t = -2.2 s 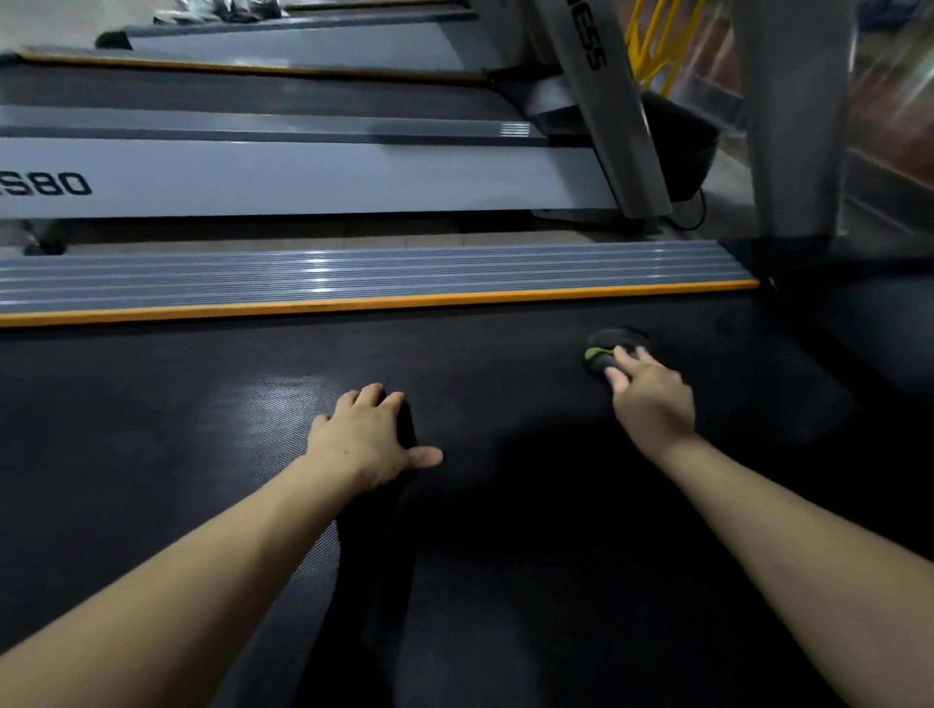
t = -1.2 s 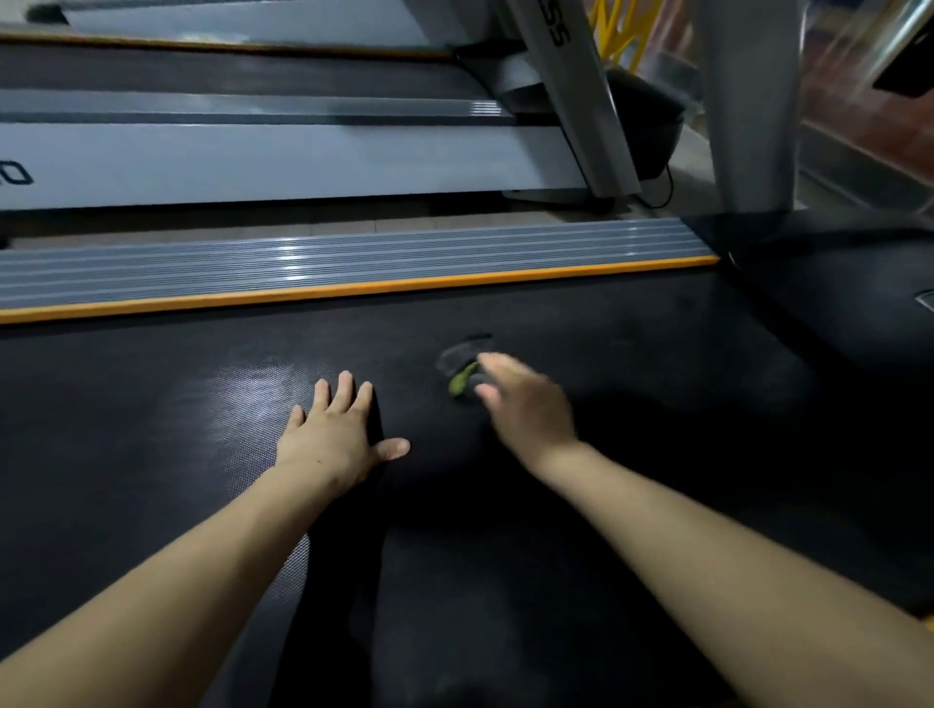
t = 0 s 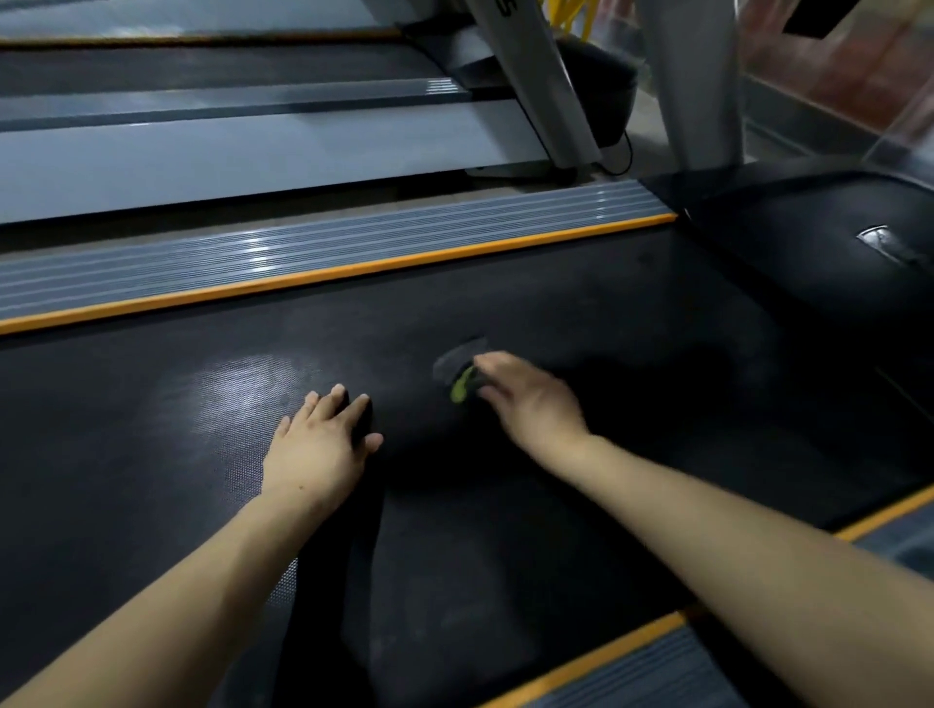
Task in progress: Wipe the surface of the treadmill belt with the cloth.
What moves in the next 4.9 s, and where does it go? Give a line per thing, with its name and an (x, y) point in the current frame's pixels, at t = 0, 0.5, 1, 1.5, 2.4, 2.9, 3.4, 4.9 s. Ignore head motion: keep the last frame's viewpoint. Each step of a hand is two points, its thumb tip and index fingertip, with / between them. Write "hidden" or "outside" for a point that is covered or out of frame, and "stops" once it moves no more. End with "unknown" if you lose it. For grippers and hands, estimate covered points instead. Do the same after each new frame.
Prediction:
dark gray cloth with green patch: (464, 371) (418, 395) (401, 421) (519, 379) (528, 425) (454, 495) (445, 510) (602, 447)
left hand: (376, 431)/(361, 393) (369, 435)/(357, 397) (360, 474)/(355, 445) (384, 456)/(370, 434) (386, 483)/(363, 435) (396, 493)/(373, 445) (386, 512)/(370, 462) (411, 539)/(398, 485)
right hand: (490, 388)/(485, 357) (438, 415)/(433, 378) (417, 444)/(414, 404) (524, 404)/(532, 378) (548, 447)/(545, 408) (483, 514)/(474, 469) (464, 534)/(457, 481) (624, 460)/(623, 423)

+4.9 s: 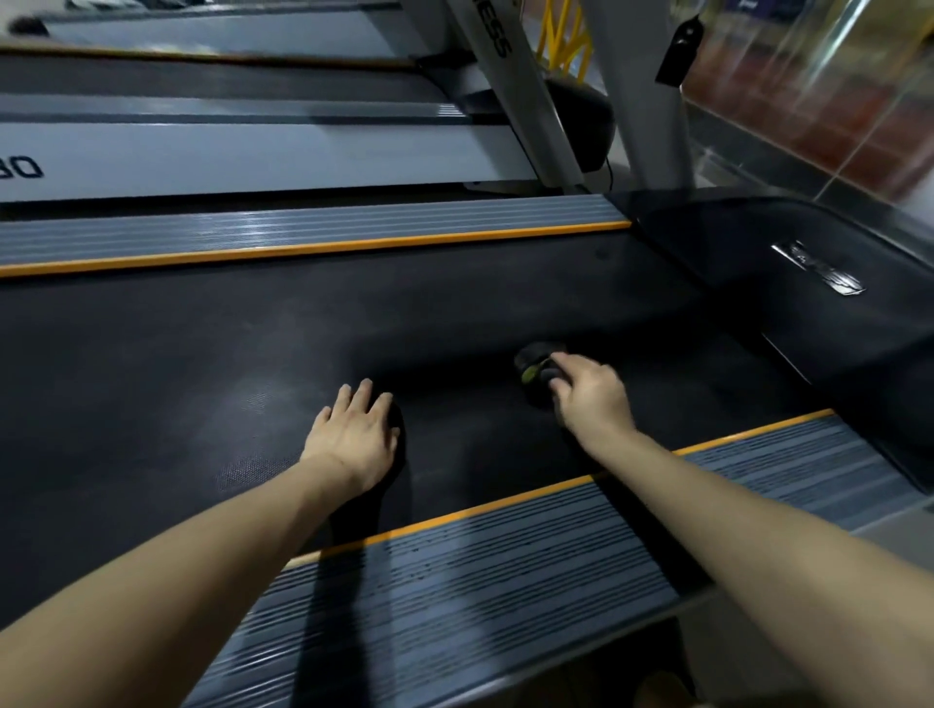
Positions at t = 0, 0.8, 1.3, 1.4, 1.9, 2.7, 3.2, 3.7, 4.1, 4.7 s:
dark gray cloth with green patch: (541, 372) (486, 411) (388, 446) (428, 429) (369, 458) (402, 505) (289, 454) (239, 424) (252, 426) (335, 283)
left hand: (394, 423)/(387, 391) (369, 449)/(366, 411) (344, 455)/(342, 419) (345, 463)/(343, 426) (334, 505)/(336, 463) (284, 570)/(256, 502) (133, 519)/(118, 461) (68, 476)/(65, 408) (154, 452)/(147, 388) (219, 340)/(223, 315)
right hand: (556, 380)/(559, 356) (505, 423)/(505, 400) (405, 461)/(401, 437) (448, 442)/(444, 417) (389, 464)/(389, 438) (401, 486)/(402, 450) (291, 439)/(300, 405) (242, 407)/(263, 382) (258, 419)/(277, 386) (337, 283)/(353, 271)

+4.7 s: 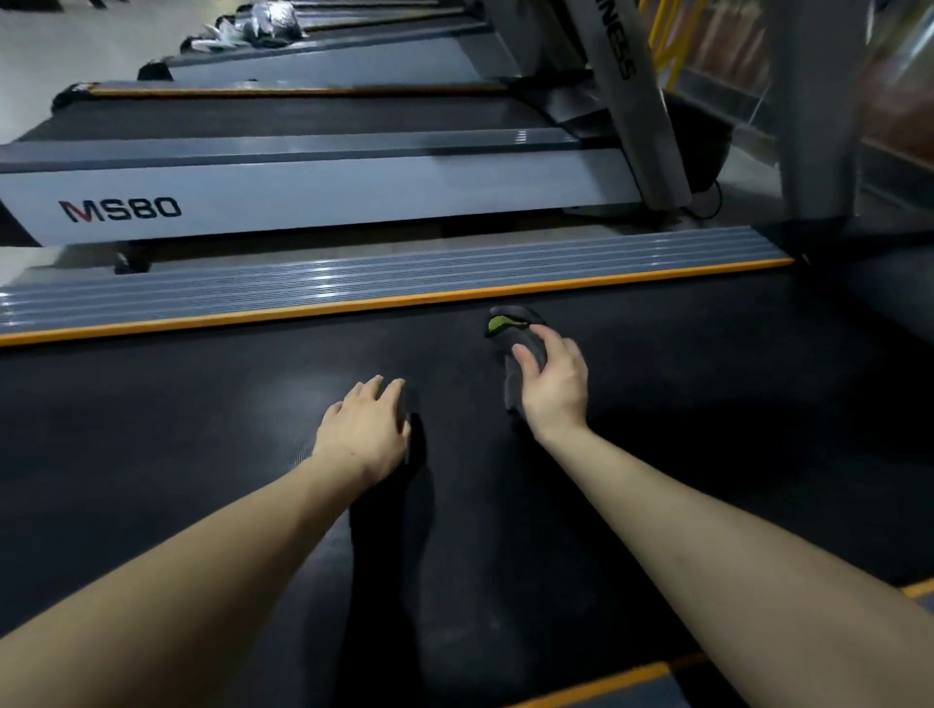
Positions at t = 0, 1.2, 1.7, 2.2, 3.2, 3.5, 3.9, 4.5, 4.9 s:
dark gray cloth with green patch: (515, 346) (501, 318) (414, 320) (513, 308) (481, 307) (401, 320) (547, 310) (537, 321) (426, 350)
left hand: (403, 411)/(399, 379) (359, 389)/(335, 355) (353, 388)/(332, 357) (333, 388)/(326, 369) (326, 389)/(322, 376) (324, 390)/(318, 377) (320, 392)/(316, 378) (321, 397)/(320, 381) (316, 400)/(322, 391)
right hand: (521, 348)/(533, 332) (506, 324)/(508, 312) (416, 336)/(418, 321) (514, 319)/(516, 311) (491, 319)/(488, 312) (402, 334)/(400, 325) (548, 323)/(550, 312) (544, 338)/(546, 323) (442, 361)/(435, 348)

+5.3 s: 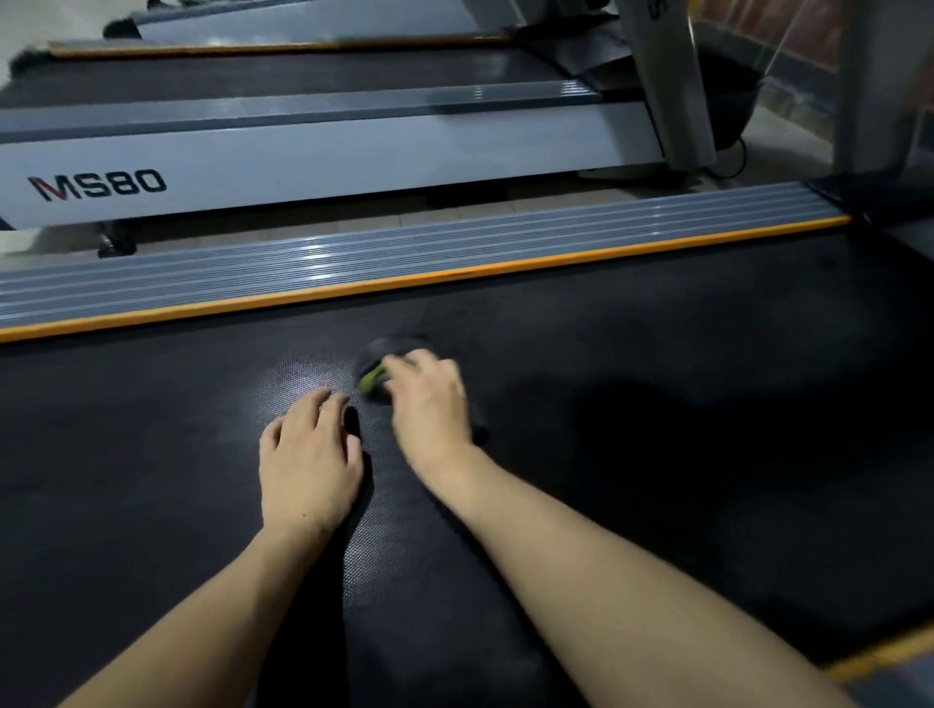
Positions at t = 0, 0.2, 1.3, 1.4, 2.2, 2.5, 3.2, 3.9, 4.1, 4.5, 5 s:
dark gray cloth with green patch: (387, 368) (469, 350) (373, 391) (467, 360) (568, 353) (430, 397) (534, 395) (615, 402) (490, 426) (608, 419) (432, 477)
left hand: (344, 434)/(341, 406) (345, 435)/(347, 415) (337, 433)/(333, 408) (338, 429)/(335, 402) (349, 428)/(347, 418) (351, 434)/(355, 417) (414, 530)/(367, 470) (424, 539)/(368, 461) (421, 563)/(364, 467) (415, 593)/(360, 488) (416, 587)/(360, 486)
right hand: (404, 384)/(399, 368) (489, 361)/(481, 348) (387, 409)/(378, 385) (489, 380)/(481, 357) (570, 372)/(570, 354) (450, 415)/(441, 391) (555, 408)/(548, 386) (629, 427)/(625, 398) (493, 456)/(493, 428) (622, 444)/(617, 414) (462, 500)/(447, 464)

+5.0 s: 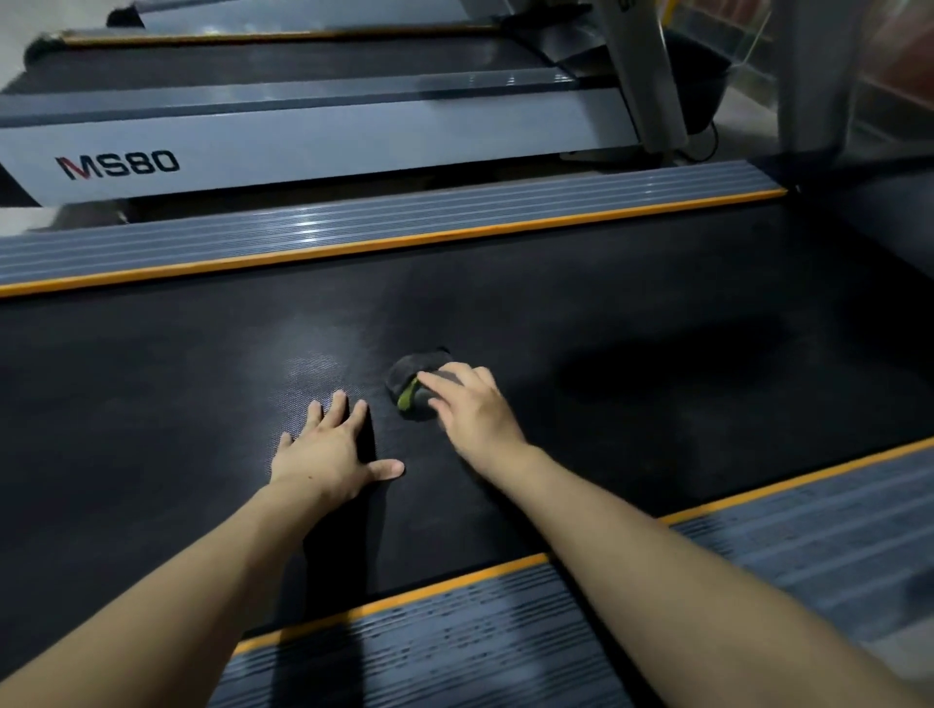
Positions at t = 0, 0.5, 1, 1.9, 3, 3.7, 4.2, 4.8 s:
dark gray cloth with green patch: (417, 382) (404, 409) (493, 398) (496, 436) (481, 470) (460, 461) (470, 463) (398, 450)
left hand: (405, 460)/(361, 393) (387, 465)/(359, 422) (380, 486)/(368, 461) (388, 517)/(382, 493) (376, 520)/(372, 494) (381, 517)/(376, 497) (379, 520)/(376, 490) (312, 539)/(309, 504)
right hand: (441, 400)/(429, 373) (422, 432)/(412, 406) (498, 429)/(492, 409) (523, 462)/(510, 437) (492, 491)/(492, 477) (470, 472)/(466, 448) (485, 487)/(486, 448) (413, 480)/(410, 432)

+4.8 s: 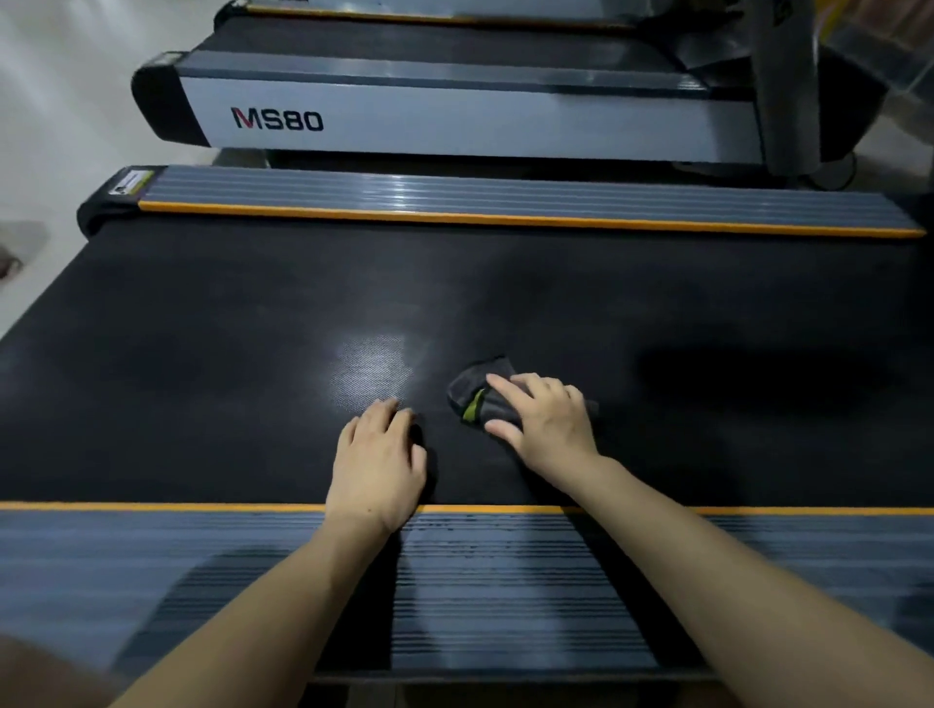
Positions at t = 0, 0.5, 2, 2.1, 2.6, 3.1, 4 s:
dark gray cloth with green patch: (485, 394) (480, 349) (483, 401) (478, 434) (507, 436) (482, 327) (437, 232)
left hand: (408, 444)/(407, 419) (410, 446)/(410, 424) (409, 444)/(405, 428) (411, 444)/(406, 425) (412, 443)/(410, 417) (410, 356)/(412, 340) (360, 267)/(359, 260)
right hand: (493, 422)/(497, 381) (488, 360)/(491, 339) (497, 411)/(493, 391) (492, 450)/(484, 424) (523, 441)/(516, 414) (477, 350)/(491, 312) (435, 241)/(435, 230)

